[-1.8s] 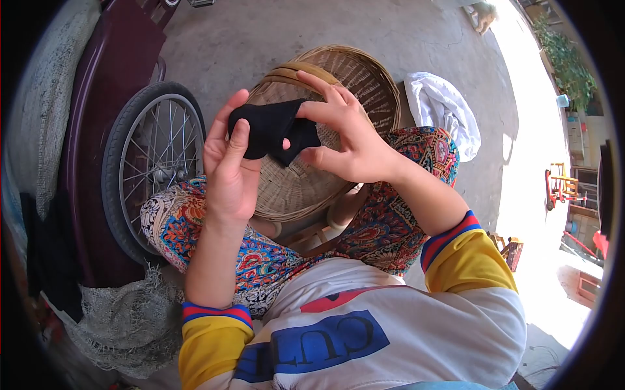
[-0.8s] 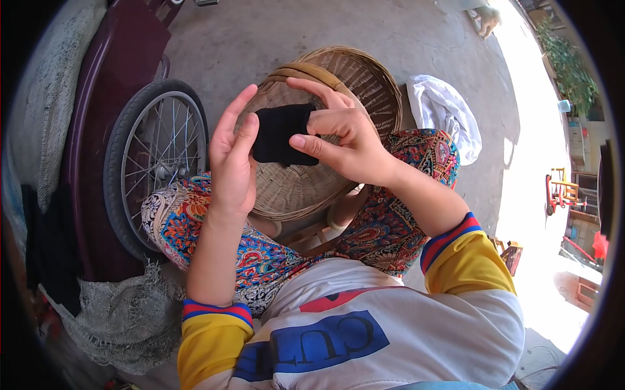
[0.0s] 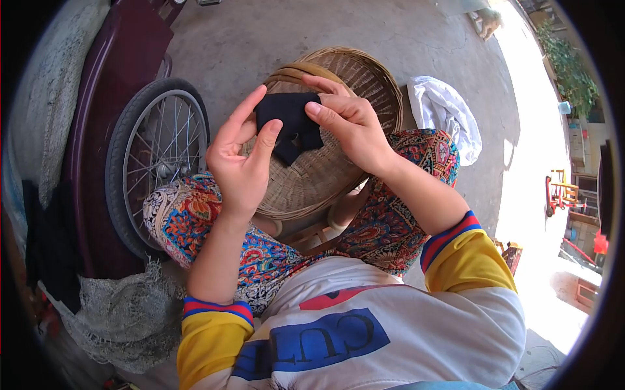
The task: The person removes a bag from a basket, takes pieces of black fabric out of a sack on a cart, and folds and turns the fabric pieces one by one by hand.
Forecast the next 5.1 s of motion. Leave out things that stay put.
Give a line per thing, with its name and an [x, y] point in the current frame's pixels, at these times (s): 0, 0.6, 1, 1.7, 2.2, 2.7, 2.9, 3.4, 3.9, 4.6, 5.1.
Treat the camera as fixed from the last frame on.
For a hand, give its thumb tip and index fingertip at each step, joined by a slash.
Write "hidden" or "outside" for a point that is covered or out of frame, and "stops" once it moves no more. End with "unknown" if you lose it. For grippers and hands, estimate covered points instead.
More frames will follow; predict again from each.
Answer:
black fabric piece: [287, 115] [309, 126] [309, 126] [309, 126] hidden hidden hidden hidden hidden hidden hidden
black fabric piece: hidden hidden [34, 254] [74, 159] [321, 118] [307, 116] [305, 129] [304, 133] [284, 131] [321, 131] [320, 133]
left hand: [272, 119]/[258, 90] [127, 158]/[113, 142] unknown
right hand: [306, 110]/[302, 117] [321, 89]/[324, 84] [317, 100]/[318, 90] [315, 157]/[312, 123] [335, 107]/[338, 87] [317, 114]/[323, 98] [313, 119]/[318, 103] [307, 115]/[316, 103] [299, 128]/[303, 108] [366, 64]/[348, 68] [324, 90]/[313, 90]

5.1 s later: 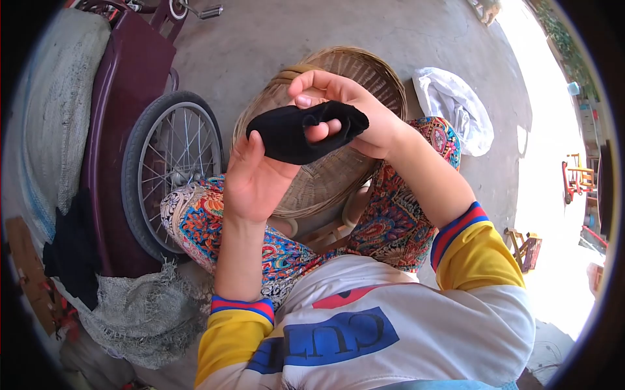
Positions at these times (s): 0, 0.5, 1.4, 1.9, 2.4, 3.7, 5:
black fabric piece: [298, 133] [265, 130] [269, 120] [298, 111] [283, 116] [298, 116] [285, 116]
left hand: [250, 136]/[293, 116] [240, 137]/[260, 117] [225, 122]/[258, 104] [293, 128]/[293, 112] [250, 133]/[259, 121] [242, 122]/[292, 99] [255, 133]/[265, 115]
right hand: [299, 94]/[291, 95] [291, 178]/[298, 108] [286, 140]/[303, 124] [299, 108]/[299, 107] [287, 150]/[304, 127] [298, 115]/[309, 110] [294, 122]/[302, 121]

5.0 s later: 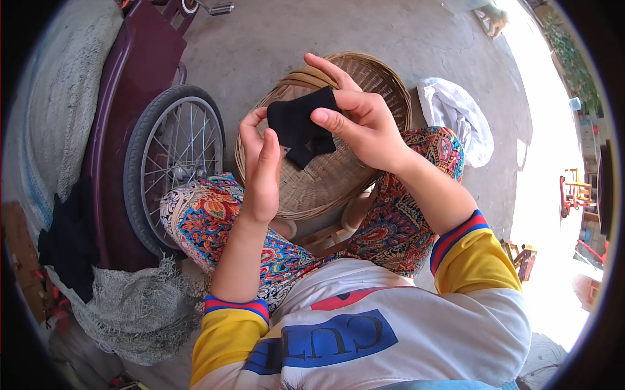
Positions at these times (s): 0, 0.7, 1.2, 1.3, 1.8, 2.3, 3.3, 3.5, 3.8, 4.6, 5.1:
black fabric piece: hidden hidden hidden hidden hidden [64, 232] [313, 100] [307, 117] [304, 131] [282, 127] [325, 162]
left hand: [271, 129]/[279, 112] [238, 122]/[260, 97] [248, 115]/[253, 92] [251, 115]/[252, 93] [227, 112]/[220, 101] [69, 235]/[54, 246] [270, 125]/[324, 105] [303, 107]/[296, 88] [302, 127]/[294, 113] [225, 135]/[256, 106] [263, 160]/[307, 142]
right hand: [311, 121]/[317, 122] [303, 131]/[308, 114] [307, 128]/[325, 140] [305, 134]/[328, 142] [334, 81]/[340, 67] [328, 89]/[332, 65] [352, 104]/[328, 93] [330, 116]/[318, 101] [316, 132]/[310, 119] [348, 79]/[327, 81] [318, 122]/[316, 124]

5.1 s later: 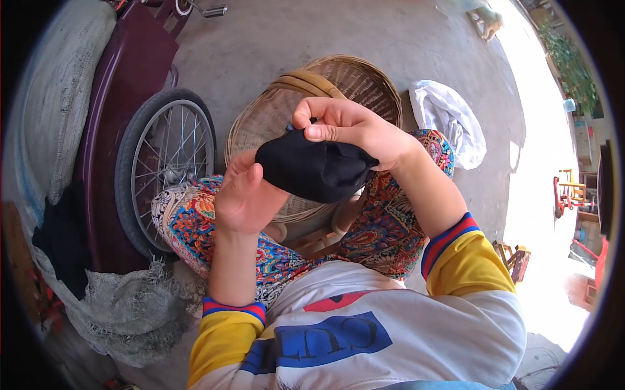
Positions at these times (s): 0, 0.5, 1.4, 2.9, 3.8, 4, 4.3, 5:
black fabric piece: [312, 166] [282, 132] [293, 128] [265, 135] [287, 126] [288, 127] [278, 126] [263, 145]
left hand: [248, 166]/[291, 148] [237, 128]/[271, 104] [266, 158]/[259, 115] [236, 119]/[239, 116] [281, 133]/[256, 105] [269, 128]/[244, 106] [243, 124]/[236, 108] [218, 122]/[219, 116]
right hand: [304, 128]/[302, 130] [340, 102]/[331, 85] [297, 158]/[288, 119] [286, 167]/[298, 152] [294, 123]/[285, 117] [292, 125]/[284, 119] [280, 153]/[281, 124] [286, 170]/[285, 150]

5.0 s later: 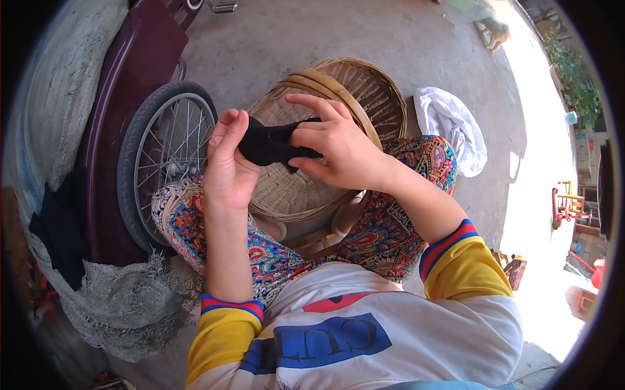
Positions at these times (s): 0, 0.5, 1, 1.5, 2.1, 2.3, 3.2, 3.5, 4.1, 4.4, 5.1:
black fabric piece: [271, 142] [310, 124] [281, 126] [295, 128] [290, 134] [283, 132] [280, 135] [263, 136] [316, 135] [307, 118] [290, 154]
left hand: [229, 116]/[231, 110] [301, 142]/[281, 123] [251, 119]/[252, 106] [269, 129]/[261, 106] [265, 122]/[253, 102] [257, 120]/[248, 101] [245, 113]/[268, 92] [223, 121]/[262, 92] [320, 150]/[300, 103] [275, 132]/[251, 113] [60, 244]/[46, 254]
right hand: [295, 167]/[296, 147] [308, 129]/[303, 121] [300, 152]/[307, 135] [332, 94]/[295, 116] [304, 136]/[304, 135] [293, 154]/[311, 146] [294, 175]/[302, 142] [297, 155]/[295, 129] [319, 103]/[308, 108] [326, 85]/[312, 90] [327, 106]/[331, 90]

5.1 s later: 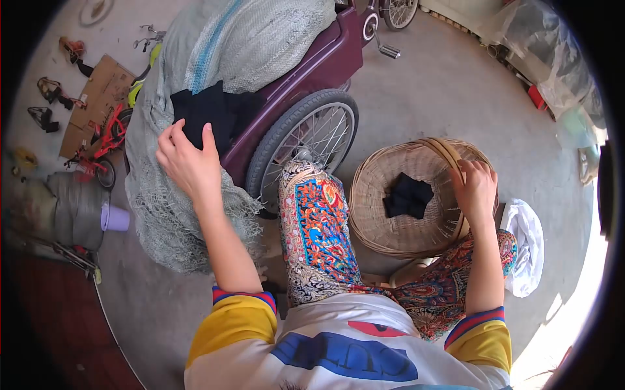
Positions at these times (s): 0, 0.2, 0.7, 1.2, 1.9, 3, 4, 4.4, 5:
black fabric piece: [200, 112] [200, 113] [190, 92] [452, 164] [433, 168] [438, 183] [446, 187] [437, 173] [422, 162]
left hand: [205, 127]/[182, 120] [193, 126]/[176, 124] [203, 107]/[195, 118] [445, 149]/[442, 153] [420, 147]/[432, 151] [433, 173]/[431, 166] [422, 164]/[446, 172] [421, 155]/[437, 160] [399, 132]/[420, 134]
right hand: [455, 171]/[461, 162] [453, 174]/[461, 164] [442, 174]/[448, 161] [458, 161]/[453, 153] [436, 174]/[446, 159] [440, 170]/[438, 171] [462, 158]/[450, 160] [461, 160]/[452, 157] [420, 197]/[436, 183]

